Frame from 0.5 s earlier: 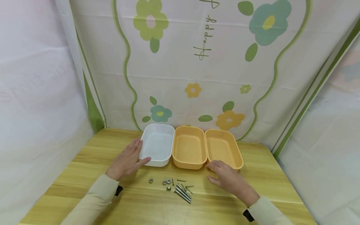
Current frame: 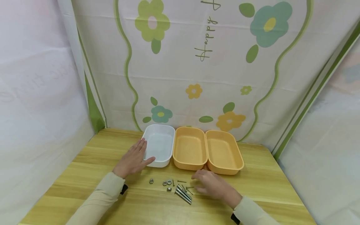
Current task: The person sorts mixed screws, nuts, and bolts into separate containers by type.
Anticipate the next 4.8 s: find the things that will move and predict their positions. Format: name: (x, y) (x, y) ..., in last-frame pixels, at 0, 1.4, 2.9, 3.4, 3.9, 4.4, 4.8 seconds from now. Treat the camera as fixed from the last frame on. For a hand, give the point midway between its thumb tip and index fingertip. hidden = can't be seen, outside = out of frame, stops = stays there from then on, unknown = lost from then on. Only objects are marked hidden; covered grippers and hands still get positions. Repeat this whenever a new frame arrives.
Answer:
small dark screw: (190, 187) (190, 187) (174, 155) (166, 149) stops
right hand: (193, 186) (192, 189) (175, 157) (167, 151) (164, 146) (173, 150) (180, 162)

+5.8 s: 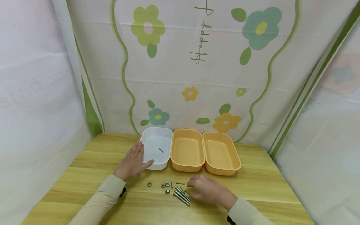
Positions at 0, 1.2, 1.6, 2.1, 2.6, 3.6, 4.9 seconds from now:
small dark screw: (187, 194) (188, 190) (190, 185) (187, 175) (179, 166) (157, 153) (157, 156)
right hand: (188, 193) (191, 191) (194, 187) (190, 177) (181, 169) (157, 154) (178, 168)

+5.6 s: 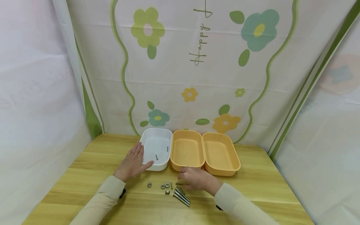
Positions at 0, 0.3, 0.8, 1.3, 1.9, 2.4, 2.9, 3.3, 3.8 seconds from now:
long thin screw: (179, 184) (179, 184) (179, 183) (180, 181) (175, 175) (171, 164) (164, 153) (163, 149) (156, 159)
right hand: (180, 186) (181, 188) (179, 187) (183, 185) (178, 178) (173, 168) (166, 156) (165, 152) (161, 149)

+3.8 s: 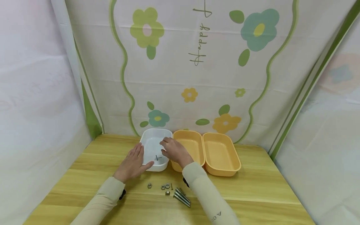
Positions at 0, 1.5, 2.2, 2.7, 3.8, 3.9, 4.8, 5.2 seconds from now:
long thin screw: (183, 191) (183, 191) (183, 191) (182, 189) (183, 178) (183, 176) (171, 158) (163, 158)
right hand: (161, 149) (183, 184) (183, 194) (184, 192) (188, 180) (187, 178) (173, 159) (164, 160)

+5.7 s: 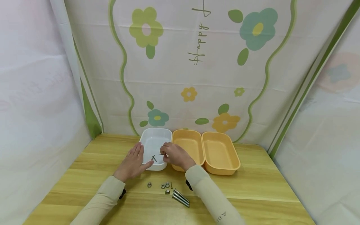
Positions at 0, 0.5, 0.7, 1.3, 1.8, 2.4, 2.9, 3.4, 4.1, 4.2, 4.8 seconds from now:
small dark screw: (172, 186) (172, 186) (172, 186) (172, 186) (172, 186) (172, 184) (173, 185) (180, 181) (178, 167) (177, 165) (167, 153)
right hand: (162, 158) (162, 152) (164, 154) (169, 169) (172, 183) (170, 188) (173, 188) (184, 184) (181, 169) (180, 167) (170, 155)

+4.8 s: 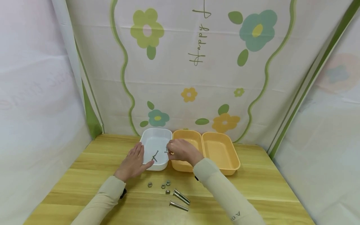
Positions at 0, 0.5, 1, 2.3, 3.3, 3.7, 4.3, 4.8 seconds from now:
silver hex nut: (150, 185) (150, 185) (150, 185) (150, 185) (150, 185) (150, 185) (150, 184) (162, 181)
left hand: (146, 155) (147, 155) (146, 155) (147, 155) (149, 171) (149, 183) (149, 191) (160, 186)
right hand: (170, 155) (164, 147) (175, 142) (198, 155) unknown

